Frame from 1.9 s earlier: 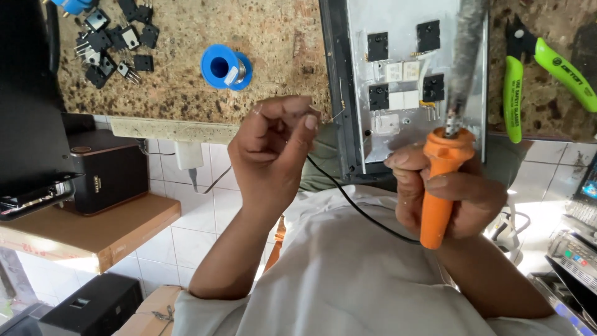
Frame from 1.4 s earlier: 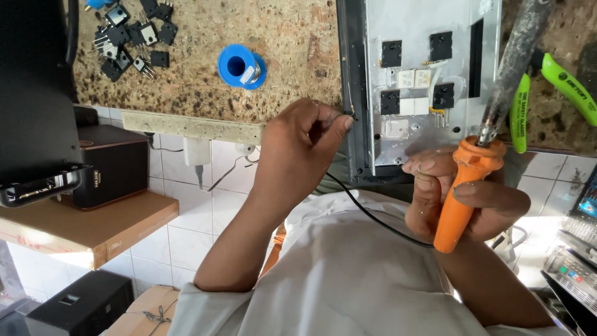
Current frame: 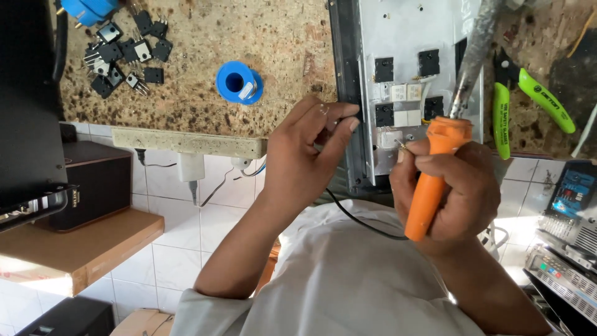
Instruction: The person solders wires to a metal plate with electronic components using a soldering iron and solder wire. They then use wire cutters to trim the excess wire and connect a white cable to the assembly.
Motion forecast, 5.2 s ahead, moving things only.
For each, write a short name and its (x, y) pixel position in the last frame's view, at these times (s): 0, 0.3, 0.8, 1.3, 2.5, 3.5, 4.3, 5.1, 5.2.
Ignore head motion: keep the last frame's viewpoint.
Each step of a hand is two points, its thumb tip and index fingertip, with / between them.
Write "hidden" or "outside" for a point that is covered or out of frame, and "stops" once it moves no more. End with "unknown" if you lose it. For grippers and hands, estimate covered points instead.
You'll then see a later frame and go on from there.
orange-handled soldering iron: (450, 131) (424, 108) (408, 106) (423, 107) (425, 100) (481, 195) (449, 234) (454, 228) (459, 226)
small component with thin wire leads: (402, 146) (387, 121) (383, 125) (380, 129) (377, 130) hidden hidden hidden hidden
left hand: (352, 121)/(355, 111) (356, 111)/(362, 104) (364, 107)/(359, 109) (365, 103)/(358, 105) (369, 114)/(352, 90) (364, 111)/(342, 80) (366, 115)/(342, 83) (372, 118)/(338, 84) (371, 118)/(338, 84)
right hand: (409, 154)/(430, 161) (404, 127)/(405, 134) (403, 135)/(395, 132) (391, 138)/(408, 134) (392, 132)/(409, 125) (464, 228)/(473, 203) (478, 275)/(457, 260) (476, 261)/(456, 254) (483, 256)/(461, 251)

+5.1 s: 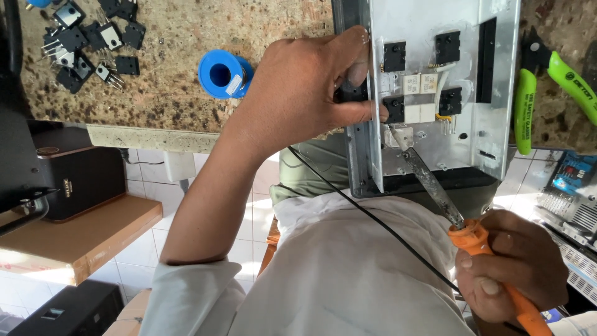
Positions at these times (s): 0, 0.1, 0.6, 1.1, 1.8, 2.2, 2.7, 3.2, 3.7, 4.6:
orange-handled soldering iron: (469, 235) (474, 233) (493, 220) (496, 216) (525, 232) (540, 237) (553, 243) (559, 248) (339, 193) outside
left hand: (381, 115)/(343, 77) (380, 114)/(343, 77) (379, 116)/(338, 78) (378, 116)/(339, 78) (377, 117)/(339, 77) (382, 120)/(337, 78) (383, 120)/(339, 79) (338, 89)/(354, 90) (341, 308)/(357, 249) outside
right hand: (494, 276)/(469, 261) (502, 270)/(475, 258) (534, 249)/(504, 256) (536, 250)/(504, 247) (571, 282)/(531, 263) (564, 286)/(535, 271) (567, 304)/(539, 269) (557, 301)/(541, 275) (338, 248)/(329, 225) (546, 238)/(549, 216)

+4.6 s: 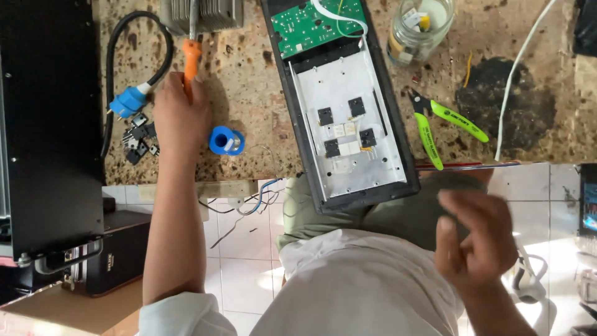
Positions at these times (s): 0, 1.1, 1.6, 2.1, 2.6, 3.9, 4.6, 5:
orange-handled soldering iron: (191, 49) (193, 97) stops
green wire cutters: (435, 121) (423, 247) (380, 203) (372, 194) (375, 197) (377, 200) (364, 166) (361, 159)
metal plate with electronic components: (343, 123) (358, 123) (373, 124) (384, 125) (392, 127) (391, 127) (375, 124) (385, 124)
left hand: (193, 80)/(190, 90) (326, 145)/(347, 157) (314, 142)/(329, 159) (327, 139)/(335, 151) (329, 139)/(331, 149) (327, 134)/(328, 146) (323, 108)/(334, 113) (323, 109)/(326, 124)
right hand: (448, 215)/(445, 198) (423, 271)/(398, 218) (384, 206)/(354, 201) (367, 192)/(347, 201) (373, 200)/(355, 203) (369, 197)/(354, 211) (354, 161)/(339, 170) (351, 148)/(334, 159)

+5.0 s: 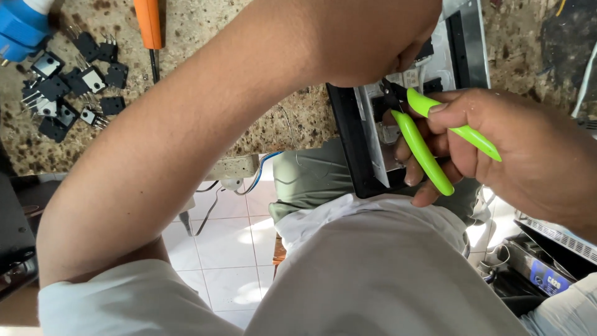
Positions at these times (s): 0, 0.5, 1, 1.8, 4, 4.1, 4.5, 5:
green wire cutters: (422, 121) (418, 118) (424, 119) (426, 118) hidden outside outside outside
metal plate with electronic components: (424, 67) (425, 65) (428, 66) (429, 64) (409, 62) stops
left hand: (370, 47)/(378, 70) (362, 36)/(358, 61) (357, 32)/(358, 61) (369, 39)/(358, 61) (263, 196)/(266, 203) (266, 211)/(274, 217) (280, 224)/(293, 222) (299, 119)/(312, 119)
right hand: (437, 112)/(390, 124) (434, 111)/(393, 133) (430, 116)/(399, 131) (423, 120)/(413, 152) unknown

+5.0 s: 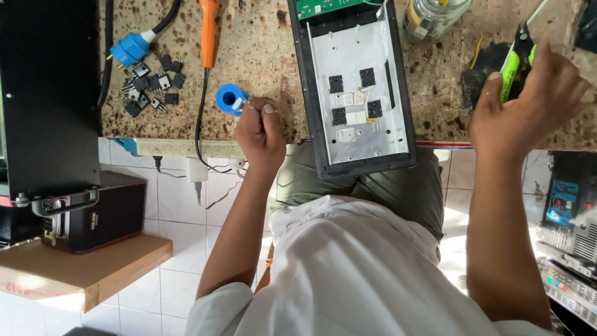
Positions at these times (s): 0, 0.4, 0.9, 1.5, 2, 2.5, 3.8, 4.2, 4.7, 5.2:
green wire cutters: (518, 65) (501, 69) (508, 76) (512, 78) (513, 65) (522, 73) stops
left hand: (265, 106)/(277, 111) (272, 107)/(279, 113) (275, 103)/(281, 116) (273, 97)/(279, 100) (275, 94)/(279, 106) (270, 92)/(274, 99) (272, 94)/(276, 94) stops
right hand: (503, 75)/(543, 43) (494, 78)/(532, 47) (500, 76)/(526, 50) (492, 79)/(508, 37) (502, 54)/(514, 33) (496, 55)/(510, 38) (355, 92)/(354, 95) (359, 87)/(361, 94) (356, 86)/(359, 90) (356, 83)/(357, 83)

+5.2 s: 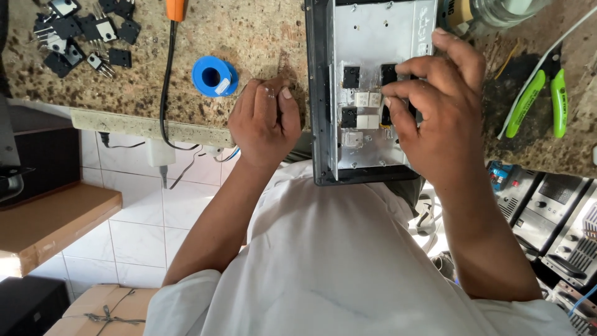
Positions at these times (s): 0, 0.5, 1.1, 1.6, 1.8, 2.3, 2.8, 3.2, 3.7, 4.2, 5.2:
right hand: (387, 91)/(389, 92) (386, 96)/(389, 92) (366, 104)/(358, 107) (364, 92)/(355, 98) (360, 92)/(356, 96) (365, 93)/(363, 100) (364, 95)/(363, 98) (371, 97)/(368, 99) (357, 98)/(361, 94) (362, 96)/(360, 96) (371, 61)/(356, 63)

